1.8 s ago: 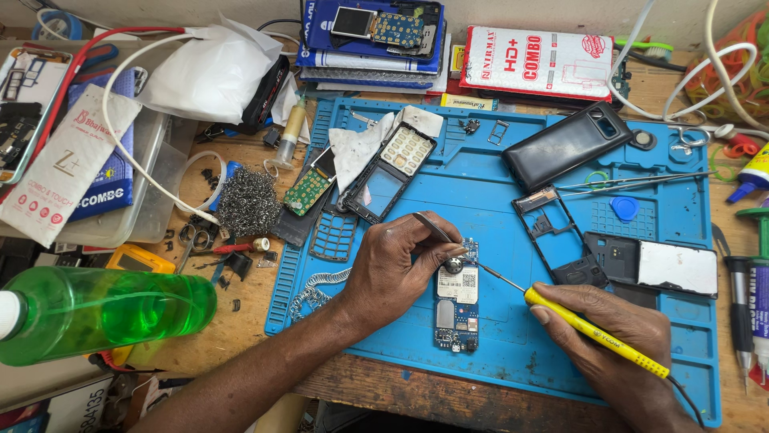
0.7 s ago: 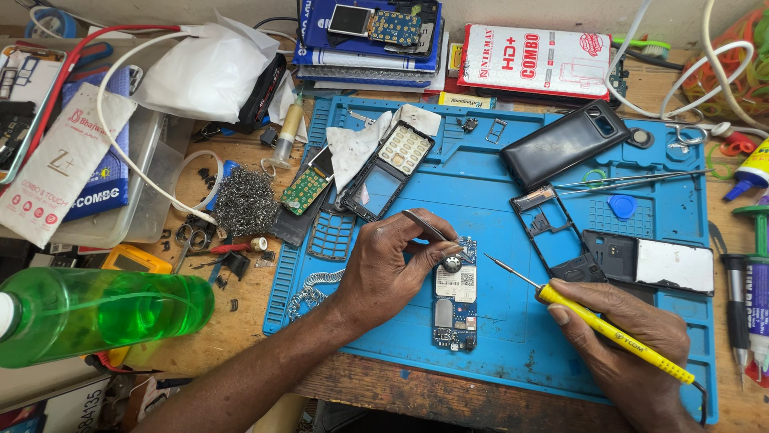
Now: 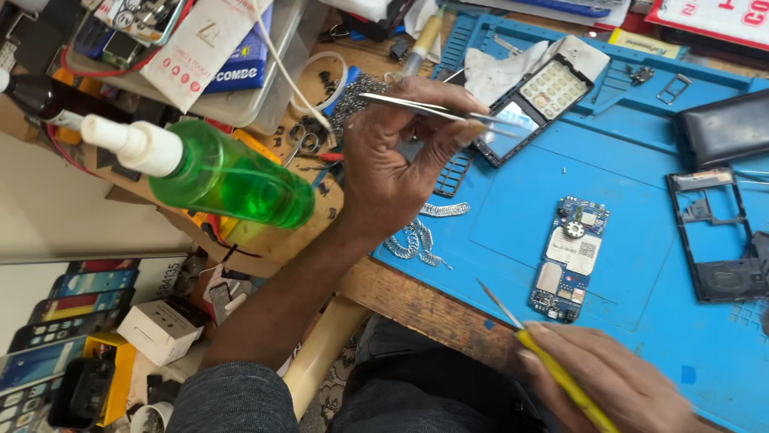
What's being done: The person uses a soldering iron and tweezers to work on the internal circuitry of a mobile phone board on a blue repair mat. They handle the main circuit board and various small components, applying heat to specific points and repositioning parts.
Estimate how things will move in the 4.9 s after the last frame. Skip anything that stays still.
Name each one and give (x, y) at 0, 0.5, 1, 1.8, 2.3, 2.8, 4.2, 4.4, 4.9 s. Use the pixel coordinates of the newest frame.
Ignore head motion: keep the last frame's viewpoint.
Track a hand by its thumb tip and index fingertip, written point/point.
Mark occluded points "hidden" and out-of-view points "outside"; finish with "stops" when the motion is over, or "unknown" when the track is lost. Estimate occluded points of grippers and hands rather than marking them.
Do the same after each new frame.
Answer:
yellow soldering iron: (560, 376) (537, 365) (534, 363) outside (766, 361) (733, 344) (739, 342) (738, 342) outside
metal tweezers: (442, 112) (423, 112) (427, 116) (585, 212) (579, 210) stops
small round speaker: (573, 229) (573, 229) (573, 229) (591, 239) stops
left hand: (478, 131)/(473, 116) (452, 131)/(447, 112) (450, 135)/(450, 114) (608, 235)/(614, 223) stops
right hand: (537, 353)/(543, 325) (498, 338)/(509, 308) (502, 337)/(512, 309) (733, 338)/(751, 310) (711, 330)/(730, 301) (679, 321)/(692, 287) (684, 322)/(699, 286) (682, 322)/(697, 286) (731, 322)/(750, 291)

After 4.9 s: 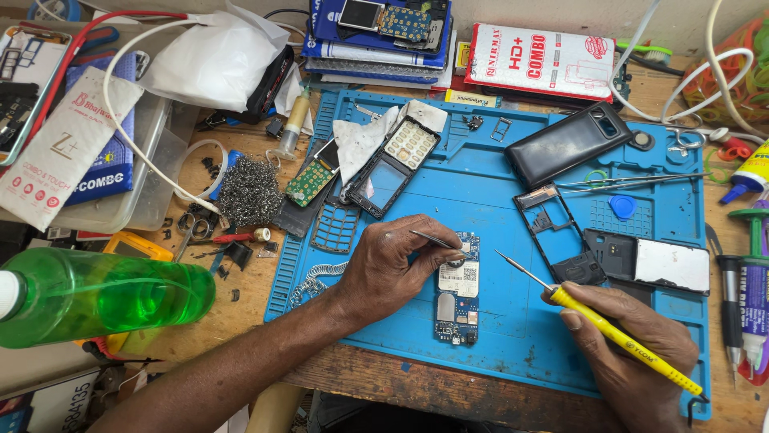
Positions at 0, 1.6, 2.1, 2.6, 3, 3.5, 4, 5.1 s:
yellow soldering iron: (604, 327) outside hidden hidden hidden hidden hidden hidden
metal tweezers: (435, 241) hidden (390, 174) (367, 84) (333, 110) stops
small round speaker: (455, 261) (480, 249) (480, 249) (480, 249) (480, 249) (484, 237) (489, 222) (477, 229)
left hand: (455, 258)/(458, 248) (441, 209)/(439, 192) (380, 197)/(373, 175) (358, 91)/(358, 85) (452, 242)/(468, 222) (444, 242)/(464, 221) (444, 243)/(462, 219) (453, 255)/(456, 231)
right hand: (568, 308)/(573, 279) outside unknown

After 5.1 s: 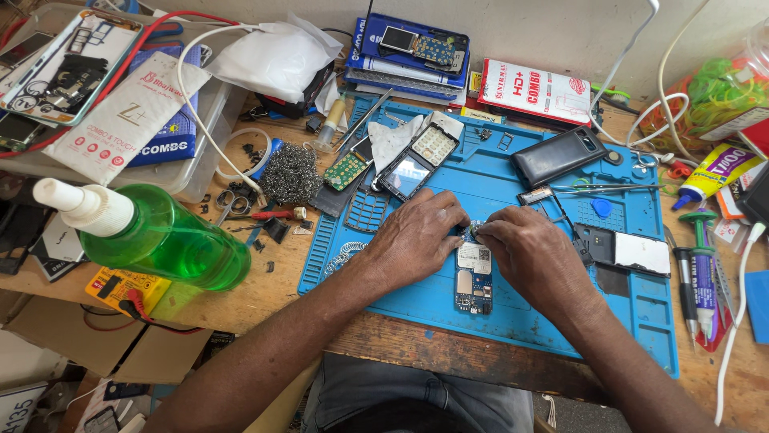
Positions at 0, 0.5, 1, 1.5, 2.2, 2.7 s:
blue phone circuit board: (473, 269) (473, 269) (473, 269) (473, 269) (530, 271) (668, 311)
small round speaker: (476, 230) (478, 230) (478, 230) (493, 231) (515, 234) (655, 266)
left hand: (460, 244)/(462, 226) (460, 245)/(461, 226) (460, 246)/(465, 224) (465, 244)/(484, 234) (416, 188)/(405, 139) (548, 245)/(594, 222)
right hand: (483, 240)/(483, 234) (490, 238)/(485, 222) (492, 237)/(487, 220) (508, 267)/(508, 243) (528, 303)/(556, 256) (659, 343)/(712, 308)

